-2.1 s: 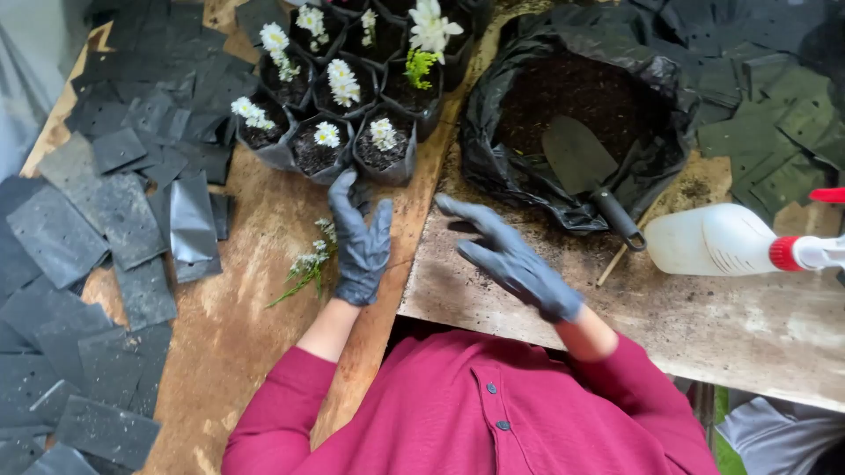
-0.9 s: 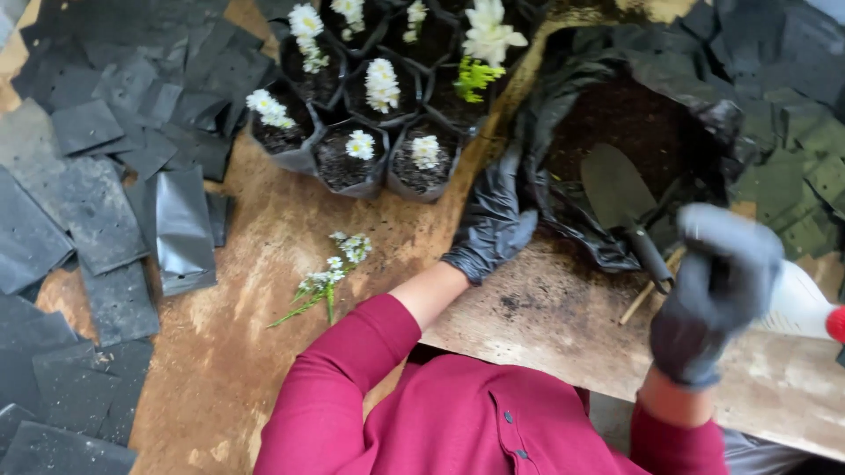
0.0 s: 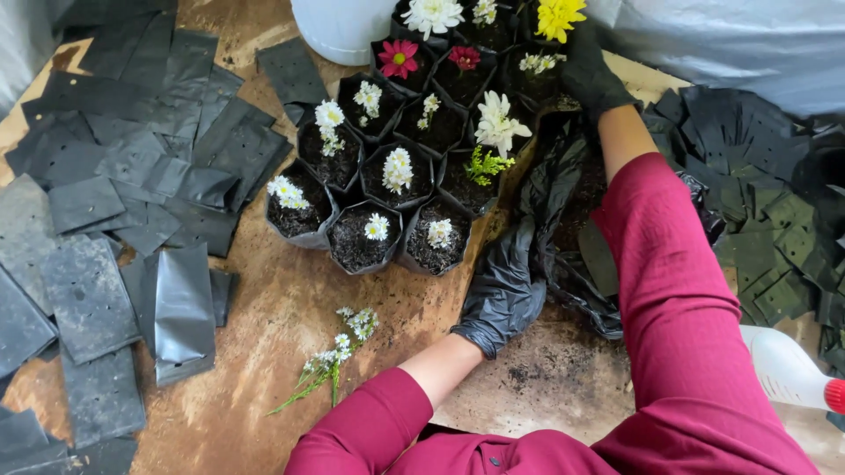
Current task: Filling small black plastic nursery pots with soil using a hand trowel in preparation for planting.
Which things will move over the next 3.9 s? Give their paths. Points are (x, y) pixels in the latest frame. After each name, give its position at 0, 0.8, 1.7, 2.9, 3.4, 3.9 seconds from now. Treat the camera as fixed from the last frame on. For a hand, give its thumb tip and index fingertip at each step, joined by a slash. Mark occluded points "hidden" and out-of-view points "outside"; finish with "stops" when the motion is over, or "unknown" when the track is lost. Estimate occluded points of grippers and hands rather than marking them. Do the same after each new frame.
black nursery pot with large white flower: (499, 129) (499, 129) (499, 129) (512, 125) (514, 106) (514, 106)
right hand: (565, 59)/(552, 6) (535, 41)/outside (549, 42)/(551, 43) (531, 89)/(523, 91) (586, 73)/(602, 48) (564, 95)/(579, 68)

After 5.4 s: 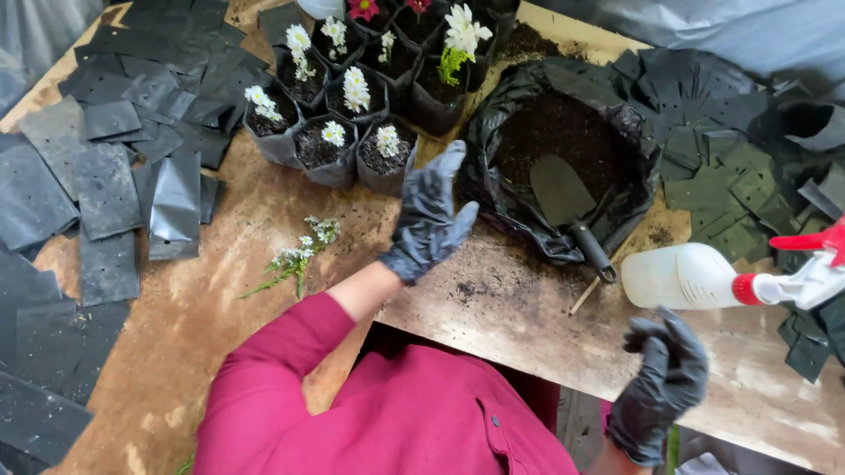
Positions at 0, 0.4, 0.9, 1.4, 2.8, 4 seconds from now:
hand trowel: (570, 211) (570, 211) (570, 211) (570, 211) (570, 211) (553, 209)
black nursery pot with small white flower cluster: (387, 154) (387, 154) (387, 154) (404, 154) (412, 134) (422, 129)
left hand: (472, 196)/(455, 149) (406, 231)/(360, 199) (421, 195)/(373, 173) (425, 174)/(368, 148) (434, 150)/(467, 117) (470, 165)/(472, 154)
right hand: (657, 336)/(667, 320) (710, 344)/(721, 323) (711, 354)/(717, 330) (703, 346)/(710, 324) (705, 321)/(768, 318) (560, 235)/(579, 215)

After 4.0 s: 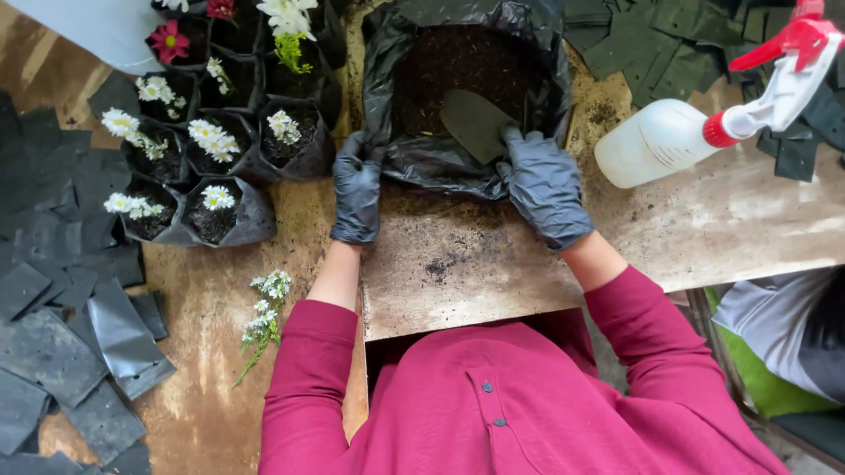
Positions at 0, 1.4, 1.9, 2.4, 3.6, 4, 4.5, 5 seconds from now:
hand trowel: (491, 135) (493, 133) (543, 116) (557, 106) (574, 93) (570, 123) (549, 105) (546, 126)
large black plastic bag of soil: (466, 95) (470, 102) (471, 65) hidden (487, 83) (472, 82) (463, 78) (465, 82)
left hand: (380, 137)/(376, 125) (436, 115)/(381, 51) outside unknown
right hand: (499, 168)/(509, 140) (495, 166)/(493, 165) (536, 141)/(533, 138) (539, 134)/(537, 144) (577, 104)/(561, 105) (590, 106)/(568, 101) (571, 105)/(564, 120) (543, 165)/(538, 152)

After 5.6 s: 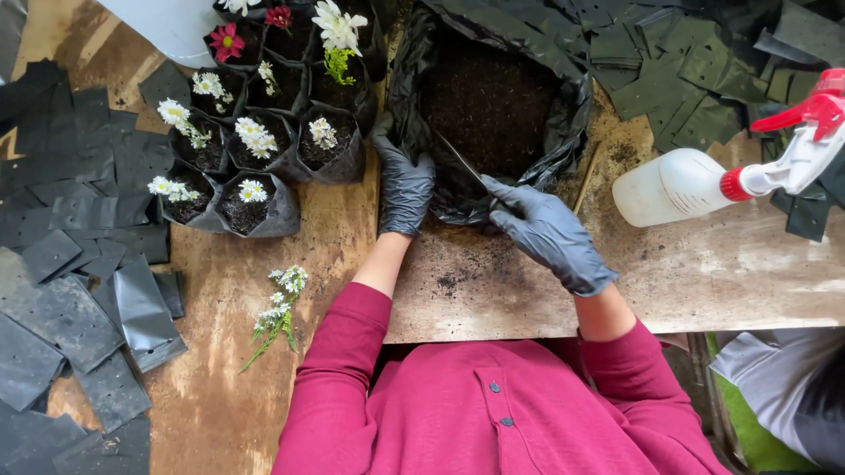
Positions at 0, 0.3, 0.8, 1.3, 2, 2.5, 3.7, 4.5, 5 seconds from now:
hand trowel: (473, 172) (463, 150) (446, 163) (498, 130) (590, 137) (612, 145) (579, 125) (533, 125) (490, 174)
large black plastic bag of soil: (488, 106) (488, 106) (492, 118) (494, 116) (507, 113) (517, 115) (514, 110) (510, 110) (507, 110)
left hand: (427, 146)/(384, 115) (414, 153)/(386, 132) (417, 154)/(375, 133) (412, 159)/(385, 133) (459, 157)/(433, 120) (463, 168)/(446, 129) (466, 167)/(448, 128) (455, 160)/(439, 126) (425, 159)/(404, 133)
right hand: (487, 209)/(476, 170) (474, 198)/(469, 164) (469, 207)/(462, 174) (530, 154)/(514, 150) (610, 132)/(581, 162) (627, 149)/(602, 169) (595, 140)/(589, 153) (554, 144)/(519, 142) (520, 198)/(524, 186)

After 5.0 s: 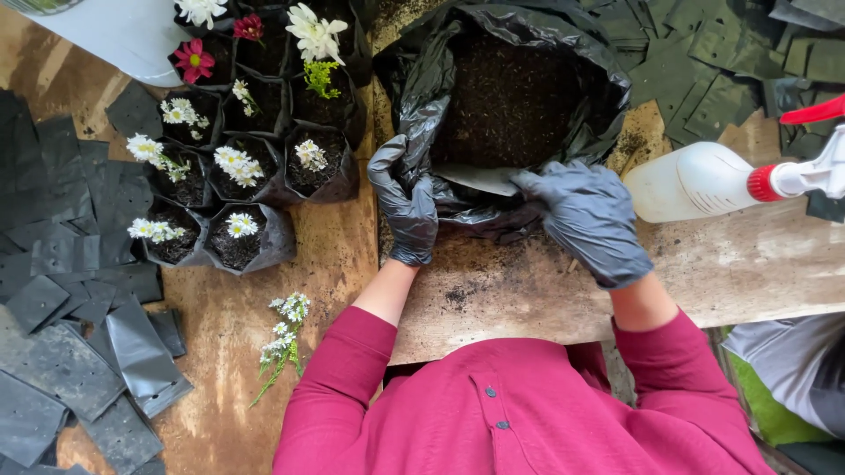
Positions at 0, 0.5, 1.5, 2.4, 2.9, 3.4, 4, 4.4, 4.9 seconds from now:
hand trowel: (491, 181) (481, 162) (456, 138) (534, 87) (575, 121) (595, 107) (601, 114) (617, 110) (644, 97)
large black plastic bag of soil: (506, 112) (499, 112) (503, 119) (495, 113) (491, 86) (507, 82) (495, 85) (512, 91) (508, 89)
left hand: (421, 170)/(396, 145) (420, 169)/(396, 146) (403, 175)/(369, 155) (441, 156)/(394, 124) (393, 37)/(380, 14) (412, 3)/outside (410, 17)/outside (458, 0)/outside outside
right hand: (526, 205)/(529, 190) (515, 203)/(506, 173) (451, 165)/(449, 140) (558, 104)/(551, 113) (571, 150)/(580, 141) (590, 145)/(594, 136) (593, 148)/(600, 141) (604, 147)/(607, 139) (619, 150)/(613, 146)

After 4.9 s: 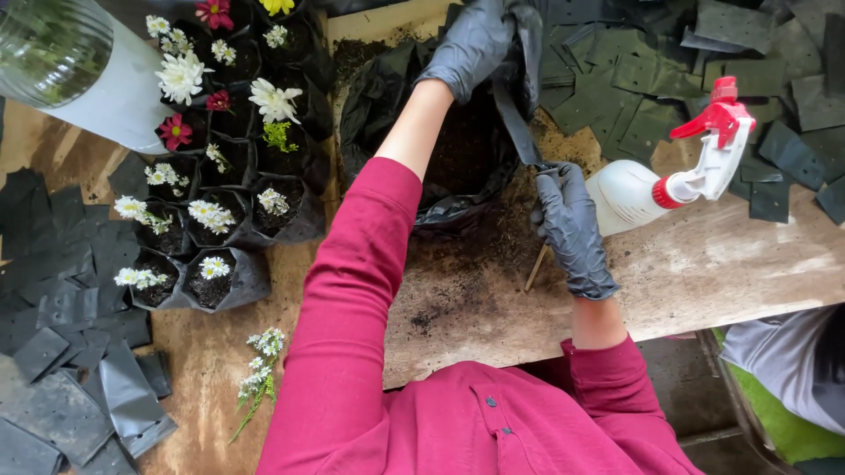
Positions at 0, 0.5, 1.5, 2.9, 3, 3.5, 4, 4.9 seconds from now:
hand trowel: (520, 135) (488, 143) (465, 160) (512, 190) stops
large black plastic bag of soil: (449, 132) (441, 135) (421, 173) (275, 316) stops
empty black plastic nursery pot: (63, 414) (63, 414) (63, 414) (63, 414) (63, 414) (87, 399) (248, 319) (452, 265)
left hand: (499, 22)/(496, 33) (482, 51)/(466, 16) (430, 228)/(394, 149) (219, 380)/(217, 365) (166, 418)/(162, 402) (71, 426)/(57, 431) (186, 363)/(177, 352) (420, 282)/(410, 257)
right hand: (542, 177)/(541, 174) (520, 177)/(511, 177) (483, 195)/(483, 194) (462, 275)/(455, 263) (458, 283)/(451, 271) (472, 279)/(459, 269) (445, 291)/(435, 288) (427, 291)/(421, 271)

